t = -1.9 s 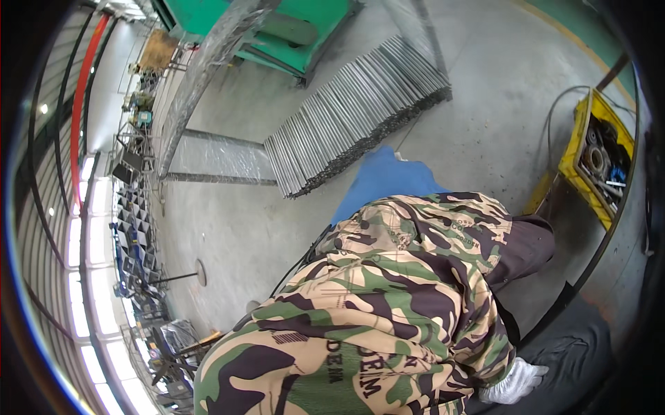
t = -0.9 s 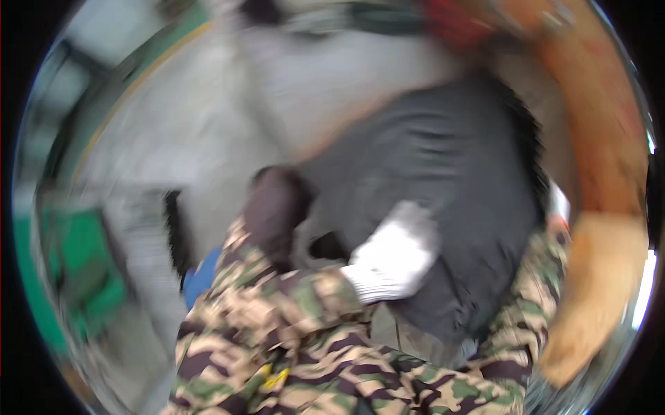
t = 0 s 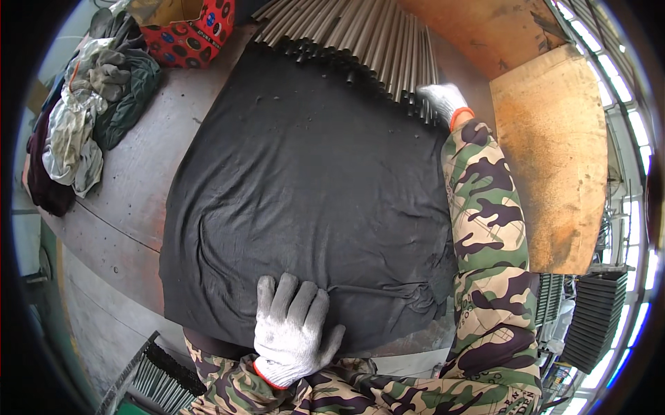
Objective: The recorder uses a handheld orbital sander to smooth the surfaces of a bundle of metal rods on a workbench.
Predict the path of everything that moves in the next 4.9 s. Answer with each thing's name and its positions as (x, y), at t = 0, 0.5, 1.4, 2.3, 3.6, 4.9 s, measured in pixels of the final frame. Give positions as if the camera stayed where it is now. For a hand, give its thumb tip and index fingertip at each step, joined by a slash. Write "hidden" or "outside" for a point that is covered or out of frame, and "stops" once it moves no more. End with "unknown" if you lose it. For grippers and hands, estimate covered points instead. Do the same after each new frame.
bundle of metal rods: hidden (438, 68) (442, 70) (449, 73) (333, 129) (300, 183)
left hand: (334, 332)/(321, 300) (337, 335)/(324, 305) (338, 339)/(324, 311) (341, 344)/(328, 313) (387, 211)/(378, 199) (280, 146)/(291, 136)
right hand: (419, 90)/(419, 95) (436, 101)/(436, 103) (434, 111)/(441, 113) (449, 100)/(450, 110) (341, 273)/(340, 228) (385, 231)/(383, 206)

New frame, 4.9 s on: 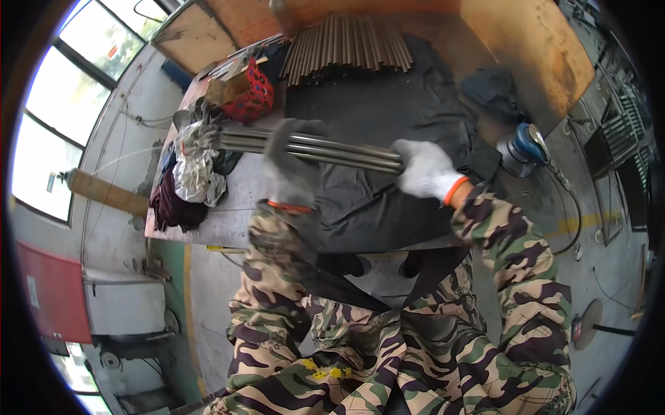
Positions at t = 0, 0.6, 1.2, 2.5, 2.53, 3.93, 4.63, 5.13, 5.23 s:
bundle of metal rods: (317, 149) (369, 161) (367, 163) (366, 162) (367, 162) (375, 155) (371, 159) (377, 159) (376, 152)
blue and silver orbital sander: (522, 149) (522, 149) (522, 149) (522, 149) (522, 149) (522, 149) (522, 149) (530, 136) (535, 121)
left hand: (294, 133)/(300, 128) (324, 153)/(319, 148) (339, 174)/(311, 138) (346, 188)/(313, 141) (347, 188)/(313, 142) (344, 181)/(310, 141) (337, 190)/(306, 146) (353, 179)/(326, 142) (351, 167)/(325, 137)
right hand: (397, 171)/(394, 156) (439, 153)/(429, 141) (424, 175)/(422, 125) (412, 167)/(416, 124) (412, 165)/(416, 124) (452, 161)/(452, 131) (435, 159)/(436, 125) (529, 121)/(539, 110) (535, 110)/(542, 96)

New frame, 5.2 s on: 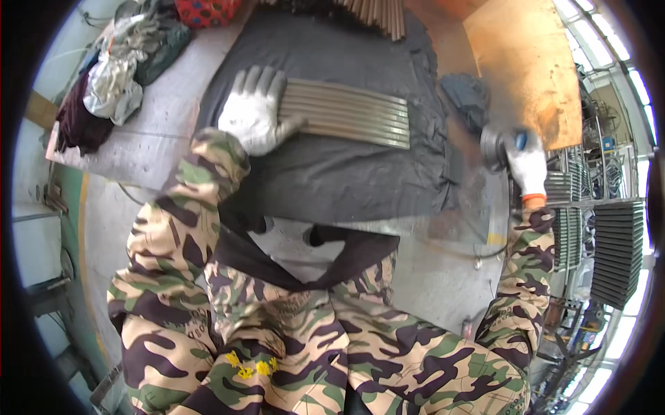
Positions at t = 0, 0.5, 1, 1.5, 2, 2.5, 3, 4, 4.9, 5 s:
bundle of metal rods: (332, 110) (332, 105) (328, 109) (314, 108) (324, 113) (324, 113) (330, 116) (329, 110) (328, 108) (329, 104)
blue and silver orbital sander: (503, 147) (388, 119) (382, 113) (373, 110) (399, 109) (404, 114) (411, 109) (366, 123) (331, 120) (340, 107)
left hand: (297, 118)/(281, 74) (306, 99)/(287, 64) (300, 98)/(283, 66) (285, 100)/(270, 66) (294, 111)/(280, 72) (291, 105)/(276, 67) (301, 103)/(286, 68) (322, 103)/(299, 63) (318, 92)/(299, 58) (322, 94)/(303, 60)
right hand: (504, 138)/(515, 129) (398, 110)/(406, 92) (394, 111)/(404, 90) (381, 106)/(388, 83) (397, 106)/(398, 86) (396, 106)/(397, 88) (399, 98)/(408, 89) (395, 113)/(398, 93) (370, 101)/(373, 81) (374, 91)/(379, 72)

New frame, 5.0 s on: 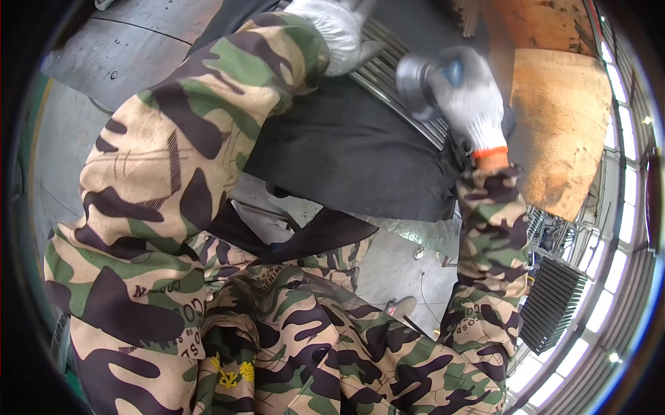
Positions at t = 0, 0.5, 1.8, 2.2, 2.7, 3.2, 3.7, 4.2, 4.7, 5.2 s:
bundle of metal rods: (376, 57) (378, 58) (373, 64) (373, 72) (370, 77) (373, 72) stops
blue and silver orbital sander: (426, 83) (427, 95) (432, 112) (446, 111) (445, 102) (442, 107) (420, 98) (425, 81) (410, 100) (417, 82)
left hand: (375, 44)/outside (377, 38)/outside (361, 26)/outside (352, 44)/(357, 11) (342, 49)/(351, 10) (359, 37)/(365, 4) (349, 47)/(355, 13) (358, 36)/(356, 2) (368, 34)/(368, 0) (366, 30)/outside
right hand: (435, 72)/(448, 56) (436, 81)/(448, 64) (442, 103)/(454, 88) (455, 106)/(467, 96) (459, 96)/(466, 87) (447, 101)/(461, 86) (430, 88)/(441, 74) (435, 69)/(448, 57) (420, 88)/(430, 70) (429, 69)/(439, 57)

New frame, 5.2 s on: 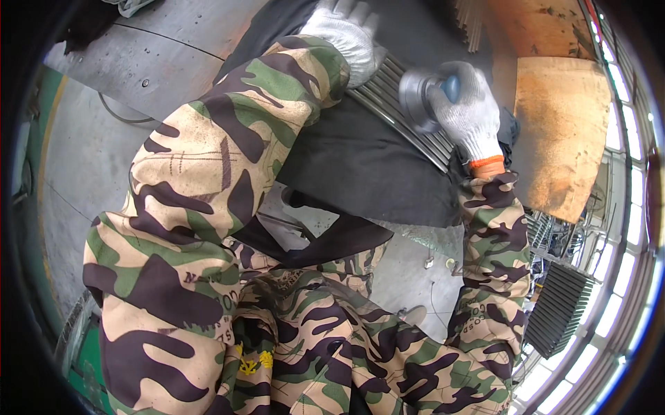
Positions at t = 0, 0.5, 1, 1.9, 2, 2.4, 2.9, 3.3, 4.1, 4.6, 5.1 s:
blue and silver orbital sander: (426, 98) (420, 112) (424, 96) (452, 112) (451, 126) (452, 118) (456, 130) (453, 118) (425, 115) (408, 103) (418, 80)
left hand: (376, 47)/(370, 12) (374, 56)/(366, 14) (379, 38)/(365, 3) (384, 49)/(384, 17) (378, 46)/(378, 15) (369, 37)/(371, 5) (366, 36)/(370, 3) (363, 57)/(368, 28) (347, 50)/(357, 19) (360, 44)/(362, 11) (364, 44)/(366, 10)
right hand: (437, 85)/(446, 72) (428, 101)/(437, 84) (435, 81)/(444, 67) (462, 103)/(473, 93) (461, 120)/(472, 107) (464, 111)/(472, 103) (464, 124)/(475, 109) (463, 116)/(470, 95) (429, 107)/(440, 91) (415, 93)/(425, 75) (426, 67)/(436, 54)

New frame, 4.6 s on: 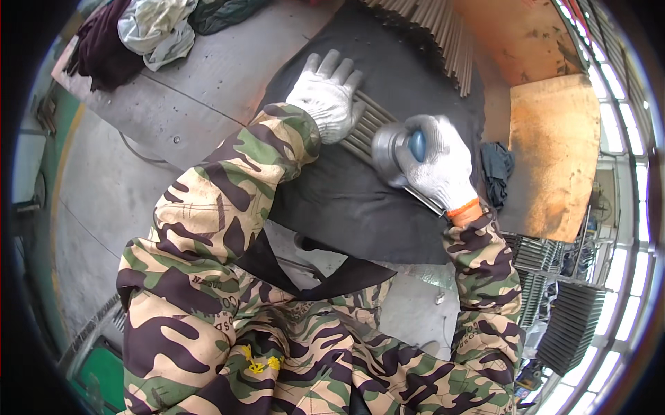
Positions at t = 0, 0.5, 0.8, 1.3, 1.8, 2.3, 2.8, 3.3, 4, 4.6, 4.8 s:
bundle of metal rods: (372, 135) (379, 135) (373, 137) (379, 133) (381, 133) (379, 127) (379, 128) (375, 124) (373, 130) (371, 126) (366, 120)
blue and silver orbital sander: (398, 151) (406, 130) (399, 135) (402, 148) (414, 132) (403, 152) (414, 131) (405, 150) (402, 145) (402, 134) (397, 126)
left hand: (356, 102)/(355, 71) (359, 101)/(359, 69) (355, 100)/(357, 71) (364, 86)/(361, 61) (367, 85)/(363, 58) (366, 86)/(361, 59) (366, 86)/(357, 52) (363, 84)/(358, 55) (359, 91)/(359, 69) (356, 89)/(361, 67) (358, 83)/(360, 60)
right hand: (403, 142)/(411, 126) (411, 117)/(420, 104) (404, 122)/(414, 108) (407, 137)/(415, 120) (420, 121)/(429, 106) (408, 141)/(416, 122) (424, 120)/(433, 104) (409, 138)/(420, 119) (411, 132)/(417, 110) (412, 125)/(419, 108) (404, 118)/(412, 102)

